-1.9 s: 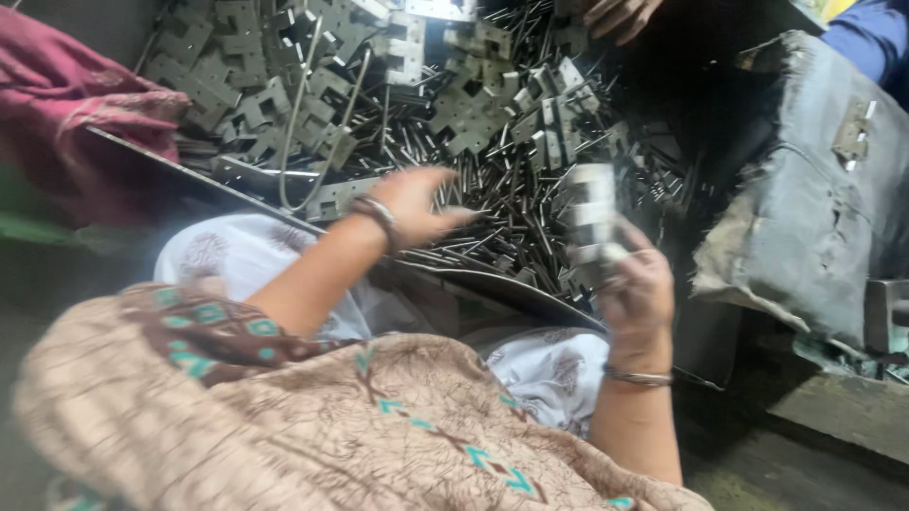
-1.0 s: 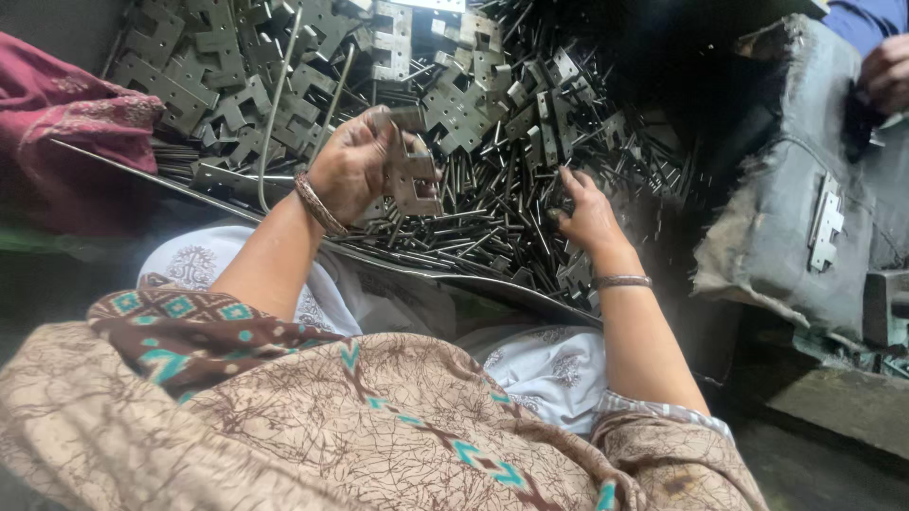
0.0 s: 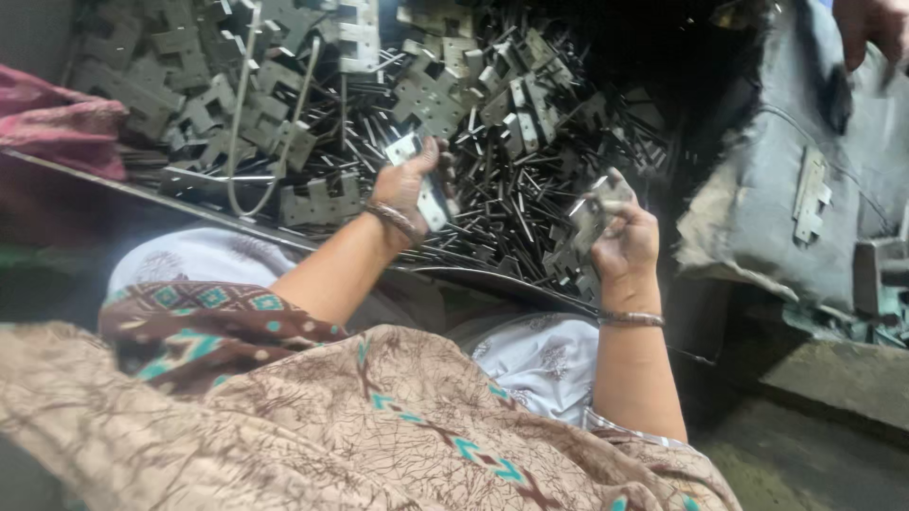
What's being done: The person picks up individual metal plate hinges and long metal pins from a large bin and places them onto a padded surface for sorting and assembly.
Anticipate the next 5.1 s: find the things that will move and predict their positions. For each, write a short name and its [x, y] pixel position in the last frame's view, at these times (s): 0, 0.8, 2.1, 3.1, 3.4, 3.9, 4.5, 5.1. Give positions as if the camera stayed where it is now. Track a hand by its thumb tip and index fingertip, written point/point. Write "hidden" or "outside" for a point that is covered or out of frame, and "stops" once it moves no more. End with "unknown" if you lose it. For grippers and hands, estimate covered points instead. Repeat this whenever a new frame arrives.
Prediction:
notched steel hinge plate: [419, 182] [743, 169] [821, 215] hidden hidden hidden hidden hidden
notched steel hinge plate: [594, 216] [751, 176] [832, 217] hidden hidden hidden hidden hidden
notched steel hinge plate: [320, 202] hidden [461, 218] [479, 243] [651, 211] [814, 217] stops
notched steel hinge plate: hidden hidden [547, 260] [488, 245] [655, 220] [822, 220] stops
notched steel hinge plate: hidden hidden [334, 212] [334, 212] [350, 206] [378, 195] [414, 180] [407, 153]
left hand: [444, 150]/[455, 158] [390, 213]/[366, 173] [467, 229]/[477, 220] [465, 178]/[503, 211] [413, 205]/[397, 178] [363, 210]/[367, 179] [398, 166]/[410, 155] [415, 155]/[417, 144]
right hand: [619, 197]/[617, 171] [742, 193]/[779, 166] [565, 258]/[570, 250] [489, 258]/[478, 208] [666, 232]/[676, 198] [787, 212]/[805, 183] [604, 265]/[578, 230] [605, 284]/[603, 266]

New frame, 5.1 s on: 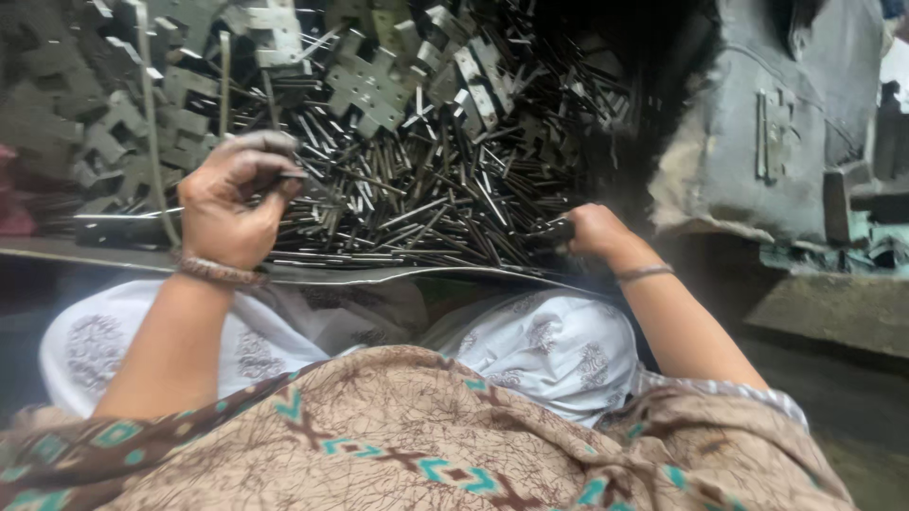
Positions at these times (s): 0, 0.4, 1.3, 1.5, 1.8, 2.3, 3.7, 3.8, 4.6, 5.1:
U-shaped metal tongs: [187, 142] [187, 142] [187, 142] [187, 142] [187, 142] [187, 142] [340, 103] [310, 43] [190, 44] [319, 150]
notched steel hinge plate: [284, 177] [234, 183] [334, 190] [308, 222] [357, 234] [534, 157] hidden hidden hidden hidden
notched steel hinge plate: [551, 231] [461, 172] [455, 194] [450, 199] [471, 187] [547, 157] hidden hidden hidden hidden
left hand: [292, 178]/[290, 166] [215, 138]/[238, 107] [339, 190]/[343, 187] [290, 168]/[305, 172] [354, 202]/[366, 177] [341, 209]/[283, 139] [53, 208]/[47, 185] outside [27, 144]/[17, 121] [70, 166]/[77, 146]
right hand: [565, 250]/[561, 230] [467, 187]/[460, 164] [470, 208]/[465, 182] [465, 214]/[457, 188] [480, 214]/[485, 182] [557, 181]/[559, 150] [259, 208]/[252, 125] [201, 151]/[174, 65] [201, 105]/[178, 7] [394, 238]/[372, 129]

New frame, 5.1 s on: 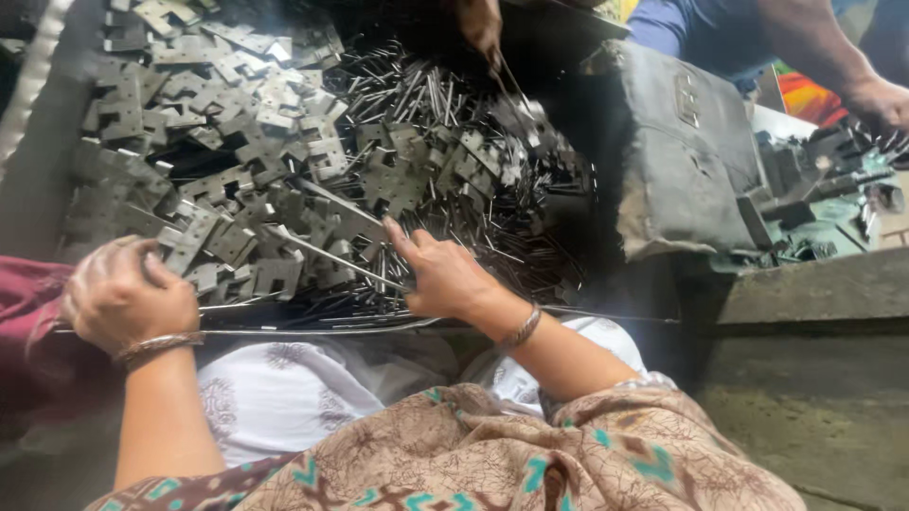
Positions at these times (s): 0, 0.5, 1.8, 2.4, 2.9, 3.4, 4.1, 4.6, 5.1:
U-shaped metal tongs: [341, 241] [357, 267] [165, 253] stops
notched steel hinge plate: hidden [371, 225] [314, 222] [320, 238] [323, 221] [352, 257] [302, 234] [427, 311] [660, 153]
notched steel hinge plate: hidden hidden [457, 266] [521, 260] [497, 263] [502, 258] [505, 258] [438, 312] [665, 156]
notched steel hinge plate: hidden hidden hidden hidden hidden hidden hidden [294, 298] [273, 280]
left hand: [152, 281]/[159, 265] [141, 277]/[146, 261] [326, 267]/[326, 243] [319, 273]/[318, 240] [275, 221]/[274, 211] [316, 229]/[344, 231] [321, 235]/[320, 225] [399, 266]/[421, 271] [261, 306]/[264, 293]
right hand: [418, 294]/[392, 216] [429, 318]/[417, 246] [449, 279]/[446, 267] [485, 249]/[478, 234] [478, 263]/[476, 242] [485, 262]/[487, 239] [495, 263]/[492, 239] [430, 329]/[419, 292] [661, 186]/[674, 156]

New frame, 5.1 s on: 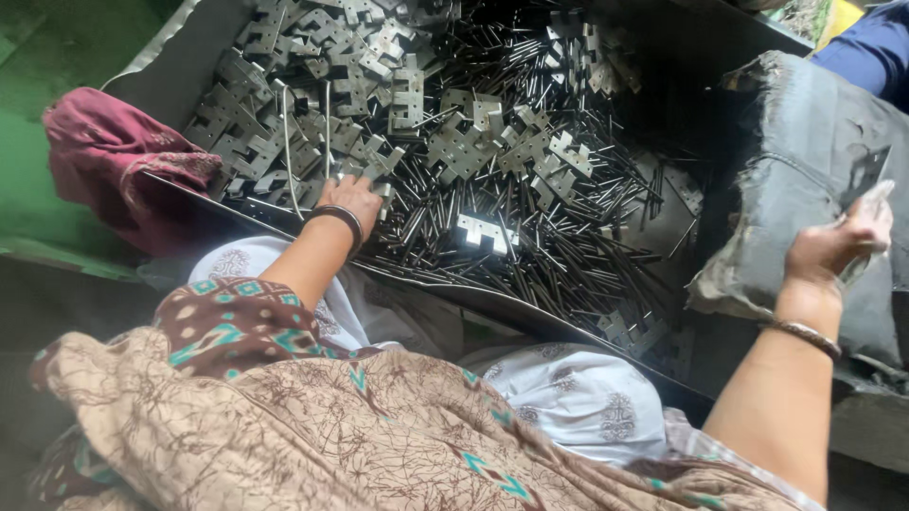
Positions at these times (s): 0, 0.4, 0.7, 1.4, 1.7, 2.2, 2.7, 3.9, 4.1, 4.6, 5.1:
notched steel hinge plate: [862, 177] [818, 222] [818, 222] [818, 222] [818, 222] hidden hidden hidden hidden hidden hidden
notched steel hinge plate: [868, 182] [828, 224] [828, 224] [828, 224] [828, 224] hidden hidden hidden hidden hidden hidden
notched steel hinge plate: [487, 233] [487, 233] [493, 245] [506, 273] [534, 242] [492, 254] [851, 215] outside hidden hidden hidden
notched steel hinge plate: [378, 196] [402, 180] [354, 164] [380, 201] [376, 165] [478, 246] [851, 208] [907, 216] hidden hidden hidden
notched steel hinge plate: hidden hidden hidden hidden hidden hidden [408, 151] [420, 223] [420, 224] [403, 233] [415, 231]
left hand: [365, 220]/[371, 210] [428, 201]/[424, 191] [339, 139]/[354, 135] [367, 240]/[378, 234] [401, 185]/[405, 185] [468, 194]/[492, 216] [418, 204]/[399, 166] [421, 249]/[410, 222] [417, 254]/[414, 217] [409, 262]/[405, 238] [419, 258]/[413, 229]
right hand: [847, 223]/[883, 186] [552, 217]/[552, 188] [461, 245]/[454, 217] [525, 274]/[525, 256] [549, 260]/[550, 237] [493, 268]/[492, 231] [844, 224]/[892, 202] [673, 339]/[650, 308] [669, 336]/[650, 315] [604, 228]/[612, 211] [623, 327]/[615, 299]

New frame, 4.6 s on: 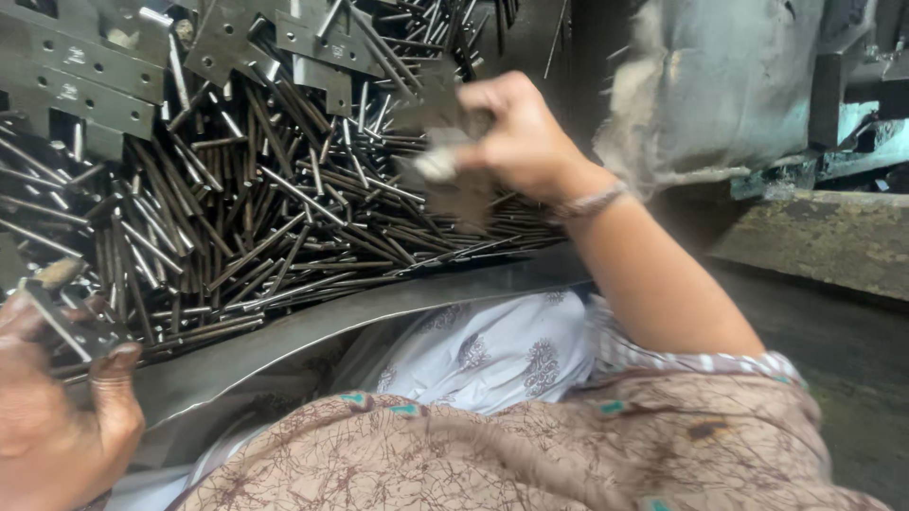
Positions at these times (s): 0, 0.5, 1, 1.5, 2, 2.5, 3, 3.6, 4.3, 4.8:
notched steel hinge plate: [64, 321] [87, 310] [88, 309] [72, 321] [78, 318] [76, 336] [72, 338] [51, 325] [22, 325] [182, 295]
small dark hinge plates: hidden [483, 251] [465, 215] hidden hidden hidden hidden hidden hidden hidden
small dark hinge plates: hidden [570, 200] [570, 200] [570, 200] [555, 200] [549, 205] [430, 146] hidden hidden hidden
small dark hinge plate: hidden hidden hidden [437, 266] [437, 266] [437, 266] [437, 266] [435, 159] hidden hidden
left hand: [127, 343]/[84, 312] [139, 334]/[89, 291] [139, 320]/[86, 308] [145, 325]/[92, 311] [145, 331]/[96, 326] [149, 341]/[95, 316] [142, 351]/[96, 323] [126, 355]/[99, 332] [119, 362]/[87, 328] [190, 352]/[127, 313]
right hand: [434, 171]/[437, 133] [493, 271]/[474, 232] [510, 211]/[489, 188] unknown

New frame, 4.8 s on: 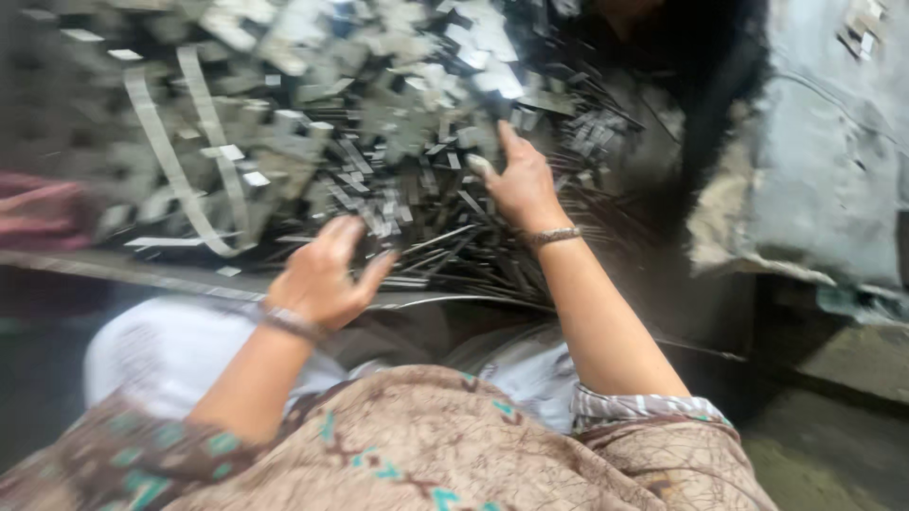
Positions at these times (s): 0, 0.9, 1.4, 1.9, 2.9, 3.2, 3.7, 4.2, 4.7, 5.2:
notched steel hinge plate: [387, 222] [449, 229] [412, 177] [463, 210] [792, 191] [792, 191] [792, 191] [792, 191] hidden hidden
notched steel hinge plate: hidden [548, 226] [585, 218] [496, 223] [804, 193] [804, 193] [804, 193] [804, 193] hidden hidden
notched steel hinge plate: hidden hidden hidden hidden hidden [257, 122] [301, 171] [280, 140] [477, 214] [421, 165]
notched steel hinge plate: hidden hidden hidden hidden hidden hidden [444, 243] [572, 212] [565, 215] [555, 221]
left hand: [387, 256]/[360, 223] [434, 231]/[435, 228] [440, 193]/[443, 192] [461, 215]/[465, 200] [293, 170]/[266, 126] [278, 153]/[273, 136] [253, 148]/[241, 88] [285, 160]/[273, 136] [475, 204]/[480, 202] [455, 181]/[462, 185]
right hand: [475, 169]/[499, 126] [549, 222]/[546, 207] [574, 229]/[581, 195] [503, 249]/[504, 209] [404, 170]/[372, 114] [399, 158]/[369, 135] [470, 238]/[454, 208] [579, 203]/[579, 191] [562, 211]/[580, 180] [553, 229]/[579, 186]

